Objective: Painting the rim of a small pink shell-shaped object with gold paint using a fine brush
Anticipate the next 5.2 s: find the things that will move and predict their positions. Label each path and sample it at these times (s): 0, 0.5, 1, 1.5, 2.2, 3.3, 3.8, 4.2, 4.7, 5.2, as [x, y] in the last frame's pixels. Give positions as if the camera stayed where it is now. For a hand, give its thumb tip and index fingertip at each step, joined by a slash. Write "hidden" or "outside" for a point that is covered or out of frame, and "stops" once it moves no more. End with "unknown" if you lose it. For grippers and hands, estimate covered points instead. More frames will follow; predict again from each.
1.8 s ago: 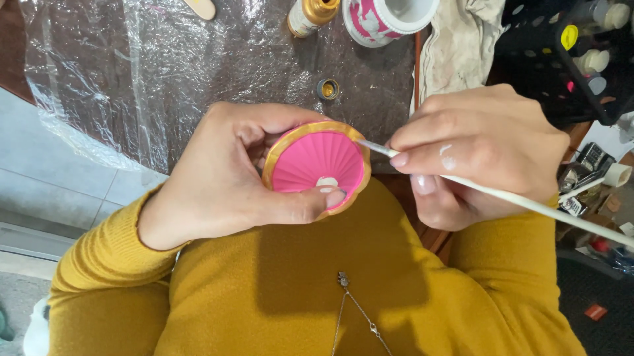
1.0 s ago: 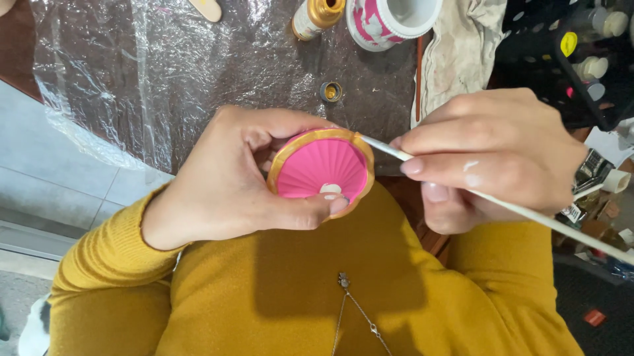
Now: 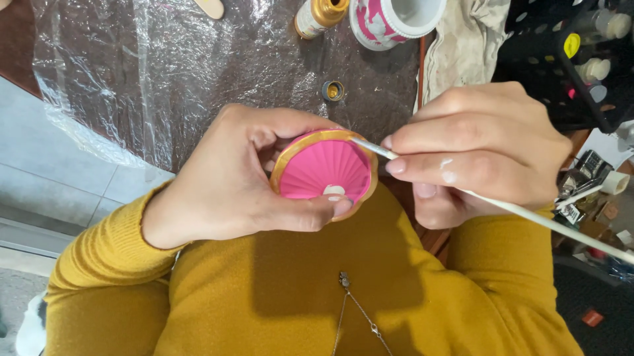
pink ribbed lid with gold rim: [324, 175] [324, 174] [325, 174] [325, 132] [271, 73] [280, 117] [287, 120] [303, 129] [318, 164] [315, 169]
fine white paintbrush: [495, 202] [501, 201] [502, 202] [576, 158] [523, 135] [394, 109] [396, 109] [501, 129] [487, 191] [444, 214]
left hand: [350, 206]/[362, 166] [343, 203]/[364, 159] [344, 203]/[361, 160] [342, 167]/[321, 100] [277, 87]/[247, 54] [292, 132]/[252, 97] [300, 136]/[257, 103] [321, 157]/[281, 109] [341, 191]/[335, 139] [338, 205]/[337, 139]
right hand: [423, 176]/[406, 162] [429, 176]/[408, 164] [432, 174]/[404, 165] [560, 148]/[544, 154] [496, 129]/[490, 123] [361, 103]/[359, 103] [363, 102]/[358, 100] [467, 123]/[474, 116] [421, 161]/[415, 163] [388, 198]/[385, 178]

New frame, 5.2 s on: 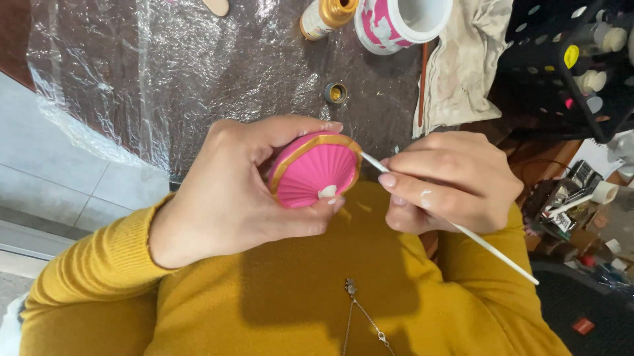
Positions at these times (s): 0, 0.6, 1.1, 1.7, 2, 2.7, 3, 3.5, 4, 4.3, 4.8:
pink ribbed lid with gold rim: [314, 169] [313, 169] [312, 165] [310, 164] [311, 161] [309, 154] [306, 146] [264, 102] [264, 103] [279, 117] [296, 131]
fine white paintbrush: [448, 219] [445, 215] [455, 223] [452, 227] [457, 232] [421, 238] [431, 249] [401, 98] [395, 97] [494, 165] [407, 173]
left hand: [338, 207]/[339, 138] [333, 198]/[337, 134] [331, 199]/[333, 128] [327, 191]/[330, 124] [327, 190]/[328, 121] [331, 185]/[327, 112] [330, 172]/[317, 103] [269, 111]/[230, 81] [273, 111]/[222, 88] [301, 140]/[243, 95] [323, 163]/[265, 106]
right hand: [390, 201]/[387, 179] [384, 191]/[383, 174] [397, 193]/[390, 180] [398, 196]/[388, 186] [397, 197]/[393, 190] [369, 213]/[378, 199] [385, 211]/[383, 213] [367, 101]/[360, 99] [365, 100]/[357, 99] [440, 137]/[434, 139] [391, 155]/[379, 148]

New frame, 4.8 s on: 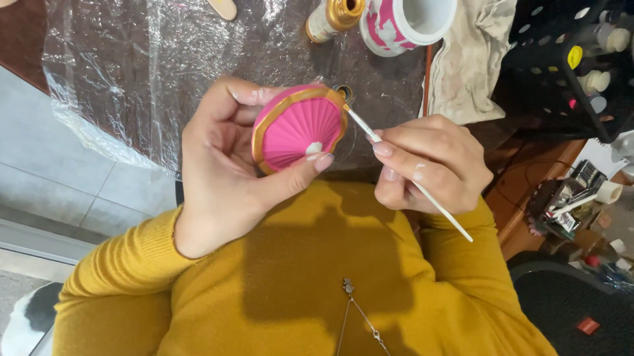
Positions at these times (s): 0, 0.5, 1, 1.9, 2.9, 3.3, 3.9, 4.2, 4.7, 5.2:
fine white paintbrush: [408, 172] [409, 170] [419, 181] [420, 186] [414, 188] [467, 168] [463, 166] [461, 166] [480, 160] [474, 164]
right hand: [393, 154]/[381, 147] [391, 152]/[379, 142] [398, 164]/[384, 151] [396, 169]/[379, 154] [394, 167]/[380, 156] [417, 157]/[403, 151] [409, 151]/[394, 143] [407, 154]/[392, 147] [427, 144]/[410, 137] [421, 151]/[406, 144]

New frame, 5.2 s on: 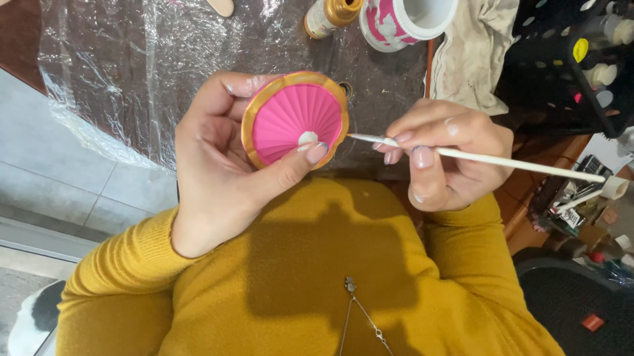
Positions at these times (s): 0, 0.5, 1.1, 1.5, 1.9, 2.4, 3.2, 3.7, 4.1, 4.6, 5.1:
pink ribbed lid with gold rim: [294, 121] [294, 121] [265, 73] [274, 83] [280, 108] [280, 108] [281, 111] [283, 114] [281, 110] stops
fine white paintbrush: [475, 157] [473, 158] [547, 144] [490, 123] [443, 135] [424, 152] [425, 152] [420, 152] [421, 151] [410, 165] [407, 171]
left hand: [319, 152]/[265, 93] [319, 154]/[263, 96] [250, 71]/[258, 37] [290, 100]/[248, 34] [304, 124]/[255, 41] [308, 130]/[272, 46] [309, 134]/[273, 49] [312, 135]/[274, 50] [311, 133]/[273, 46] [305, 131]/[265, 48] [304, 133]/[266, 50]
right hand: [421, 145]/[406, 138] [415, 146]/[400, 139] [520, 132]/[504, 121] [448, 109]/[436, 96] [401, 106]/[391, 106] [384, 123]/[381, 119] [385, 122]/[381, 117] [378, 120]/[372, 122] [384, 122]/[379, 117] [375, 136]/[371, 134] [372, 141]/[366, 141]

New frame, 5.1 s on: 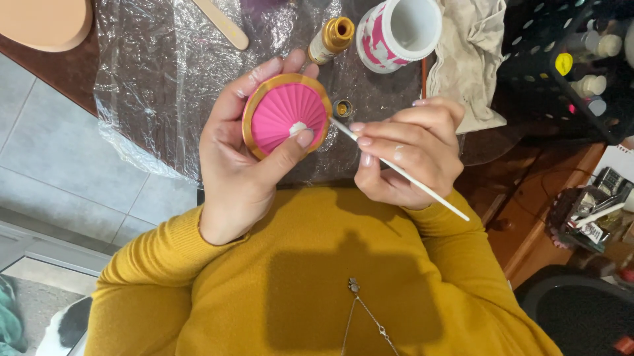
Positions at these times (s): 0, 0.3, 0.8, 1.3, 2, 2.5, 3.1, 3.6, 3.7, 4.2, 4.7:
pink ribbed lid with gold rim: [286, 117] [286, 116] [281, 117] [279, 117] [285, 126] [315, 149] stops
fine white paintbrush: [398, 168] [406, 182] [409, 103] [397, 108] [472, 120] [463, 165] [455, 170] [456, 170] [448, 177] [461, 171] [453, 178]
left hand: [308, 134]/[278, 70] [306, 131]/[274, 73] [286, 115]/[279, 73] [284, 114]/[275, 77] [292, 127]/[288, 85] [333, 164]/[329, 113] [334, 165]/[330, 113] [334, 167]/[332, 113] [334, 167]/[330, 115] [334, 167]/[333, 118] [334, 167]/[334, 121]
right hand: [367, 143]/[362, 144] [368, 160]/[364, 159] [376, 101]/[377, 109] [367, 106]/[370, 115] [430, 111]/[426, 108] [393, 170]/[402, 168] [381, 171]/[391, 170] [386, 168]/[396, 167] [375, 179]/[384, 175] [390, 167]/[400, 169] [379, 180]/[390, 176]

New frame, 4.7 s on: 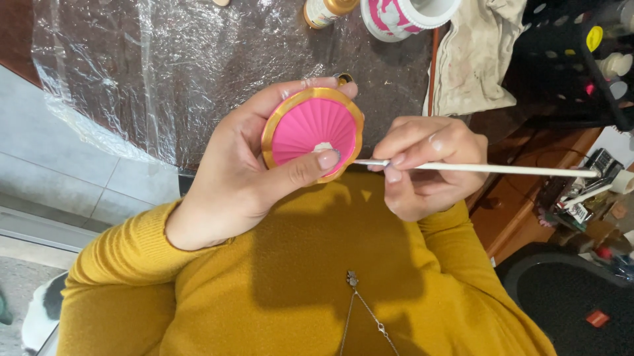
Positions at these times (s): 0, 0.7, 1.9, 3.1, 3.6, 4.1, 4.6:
pink ribbed lid with gold rim: [312, 134] [314, 138] [311, 133] [291, 133] [296, 136] [266, 92] [270, 94]
fine white paintbrush: [474, 167] [472, 171] [480, 184] [393, 194] [394, 195] [427, 87] [402, 89]
left hand: [336, 154]/[335, 93] [337, 161]/[337, 92] [332, 151]/[330, 87] [320, 167]/[278, 98] [322, 170]/[283, 103] [272, 91]/[273, 49] [279, 92]/[278, 53]
right hand: [385, 165]/[397, 161] [385, 170]/[396, 167] [423, 155]/[451, 155] [365, 164]/[368, 159] [367, 166]/[368, 161] [384, 84]/[376, 88] [363, 83]/[356, 82]

